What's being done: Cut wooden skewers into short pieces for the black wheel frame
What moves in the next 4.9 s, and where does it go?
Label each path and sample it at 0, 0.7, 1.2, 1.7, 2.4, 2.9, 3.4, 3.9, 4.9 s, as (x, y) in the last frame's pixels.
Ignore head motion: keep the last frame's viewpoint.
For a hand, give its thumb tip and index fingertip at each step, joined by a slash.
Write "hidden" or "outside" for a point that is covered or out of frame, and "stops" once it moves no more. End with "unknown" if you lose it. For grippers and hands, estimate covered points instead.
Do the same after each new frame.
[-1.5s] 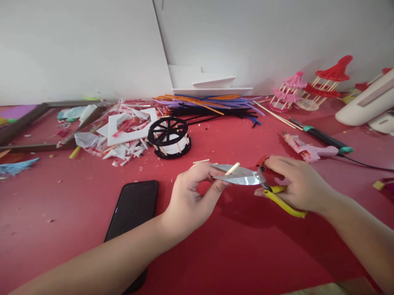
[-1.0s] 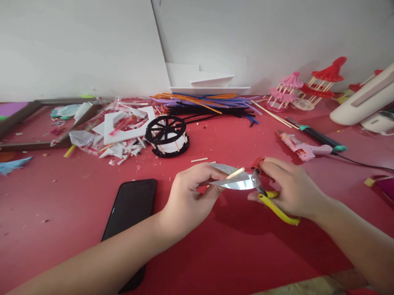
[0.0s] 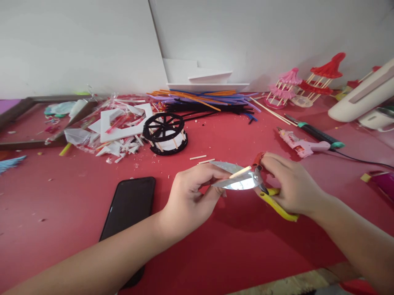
scissors with red and yellow handles: (257, 179) (260, 183) (259, 180) (259, 182) (259, 175) (257, 179) (266, 185) (255, 168) (259, 156)
short wooden skewer stub: (236, 174) (239, 178) (236, 175) (237, 178) (237, 165) (235, 166) (242, 179) (216, 151) hidden
left hand: (218, 183)/(231, 186) (216, 187)/(233, 192) (218, 184)/(233, 186) (216, 187)/(228, 201) (231, 176)/(230, 192) (226, 177)/(227, 192) (244, 191)/(230, 209) (215, 161)/(220, 176) (223, 187)/(222, 192)
right hand: (257, 186)/(268, 180) (262, 183)/(271, 185) (259, 180)/(266, 180) (262, 181)/(271, 181) (261, 182)/(269, 181) (258, 185)/(266, 184) (270, 187)/(280, 189) (252, 183)/(260, 174) (248, 185)/(239, 189)

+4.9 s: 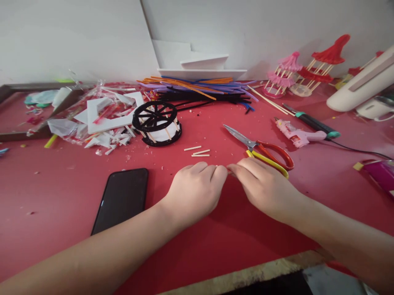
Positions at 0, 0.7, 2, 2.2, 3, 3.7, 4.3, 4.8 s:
long wooden skewer: (268, 100) (268, 100) (268, 100) (268, 100) (268, 100) (263, 132) (256, 140) (255, 142)
left hand: (216, 178)/(216, 182) (212, 183)/(214, 188) (205, 161)/(211, 156) (201, 161)/(206, 162) (198, 160)/(198, 173) (204, 161)/(210, 160) (197, 149)/(209, 152) (207, 158)/(212, 157)
right hand: (241, 175)/(233, 180) (241, 182)/(237, 189) (135, 80)/(133, 85) (107, 82)/(112, 76) (250, 96)/(252, 89) (258, 132)/(259, 136) (249, 145)/(252, 147) (248, 146)/(251, 147)

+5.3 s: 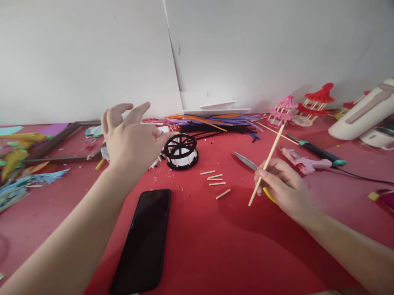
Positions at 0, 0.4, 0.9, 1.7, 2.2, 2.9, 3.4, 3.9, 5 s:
short wooden skewer stub: (223, 194) (223, 194) (223, 194) (223, 194) (223, 194) (223, 194) (223, 194) (223, 194) (245, 213)
long wooden skewer: (266, 166) (263, 167) (261, 169) (259, 171) (257, 171) (257, 172) (265, 166) (265, 165) (254, 177)
black wheel frame with white core: (181, 152) (182, 152) (188, 138) (188, 147) (188, 151) (186, 148) (191, 148) stops
left hand: (170, 131)/(160, 139) (186, 157)/(180, 153) (185, 138)/(184, 140) (190, 152)/(185, 148) (185, 154)/(184, 159) (174, 152)/(184, 150) (197, 155)/(190, 134) (223, 192)/(222, 196) (254, 210)/(249, 212)
right hand: (261, 172)/(263, 173) (258, 173)/(259, 174) (256, 175)/(257, 176) (255, 176)/(256, 177) (254, 177)/(255, 177) (253, 177)/(254, 179) (255, 171)/(259, 173) (258, 169)/(259, 169) (252, 179)/(250, 171)

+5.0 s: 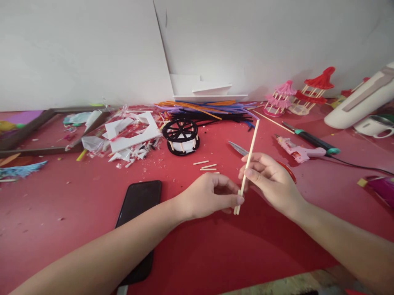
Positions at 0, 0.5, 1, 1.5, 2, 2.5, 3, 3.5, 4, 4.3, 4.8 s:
short wooden skewer stub: (237, 203) hidden hidden hidden hidden (192, 162) stops
long wooden skewer: (247, 166) (264, 157) (269, 147) (266, 147) (263, 148) (255, 152) (238, 154) (226, 147) (227, 146) (224, 144) (263, 151)
short cut skewer piece: (209, 166) (209, 166) (209, 166) (209, 166) (215, 161) (234, 185) (237, 190) (235, 181) (235, 182) (235, 182) hidden
left hand: (246, 201)/(242, 202) (226, 184)/(233, 185) (192, 159)/(197, 160) (204, 165)/(206, 168) (208, 159)/(213, 159) (235, 191)/(235, 193) (245, 193)/(242, 200) (240, 179)/(239, 185) (242, 184)/(239, 188) (242, 184)/(241, 190) (229, 187)/(235, 188)
right hand: (246, 169)/(243, 161) (240, 181)/(236, 179) (245, 172)/(243, 170) (244, 173)/(243, 171) (243, 171)/(242, 171) (241, 173)/(243, 176) (243, 183)/(239, 166) (241, 190)/(237, 177) (241, 194)/(240, 181) (242, 190)/(239, 182) (239, 181)/(237, 178)

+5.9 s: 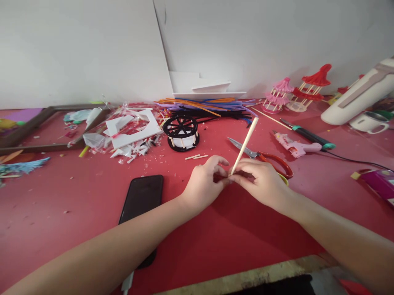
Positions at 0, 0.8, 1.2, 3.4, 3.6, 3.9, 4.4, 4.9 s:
scissors with red and yellow handles: (254, 155) (262, 159) (284, 174) (284, 192) (289, 169) (296, 133) (256, 157) (252, 158)
long wooden skewer: (243, 147) (249, 151) (249, 148) (230, 158) (229, 154) (263, 79) (230, 111) (239, 97)
left hand: (231, 180)/(227, 169) (232, 181)/(233, 180) (233, 181)/(233, 180) (232, 195)/(229, 197) (233, 190)/(229, 191) (207, 150)/(209, 144) (203, 152)/(207, 142) (211, 150)/(214, 151)
right hand: (232, 175)/(230, 178) (276, 168)/(275, 159) (294, 183)/(296, 171) (292, 205)/(312, 203) unknown

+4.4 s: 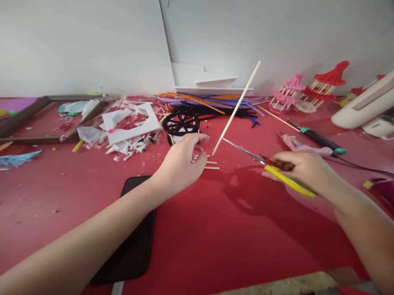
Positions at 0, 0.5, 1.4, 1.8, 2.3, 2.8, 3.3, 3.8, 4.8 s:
scissors with red and yellow handles: (262, 160) (258, 161) (254, 177) (255, 178) (252, 175) (254, 177) (253, 179) (251, 179) (249, 174)
long wooden skewer: (236, 109) (248, 93) (315, 140) (296, 124) (311, 111) (312, 125) (292, 126) (313, 121) (274, 117)
left hand: (204, 153)/(209, 141) (214, 151)/(216, 152) (224, 177)/(231, 176) (227, 177)/(229, 181) (226, 173)/(227, 187) (221, 177)/(228, 189) (228, 177)/(229, 191) (223, 179)/(234, 188) (223, 174)/(223, 188)
right hand: (264, 174)/(273, 170) (262, 172)/(265, 161) (252, 187)/(258, 180) (257, 186)/(264, 188) (249, 188)/(257, 181) (251, 187)/(261, 181) (253, 187)/(257, 183) (250, 190)/(258, 181) (249, 189)/(255, 177)

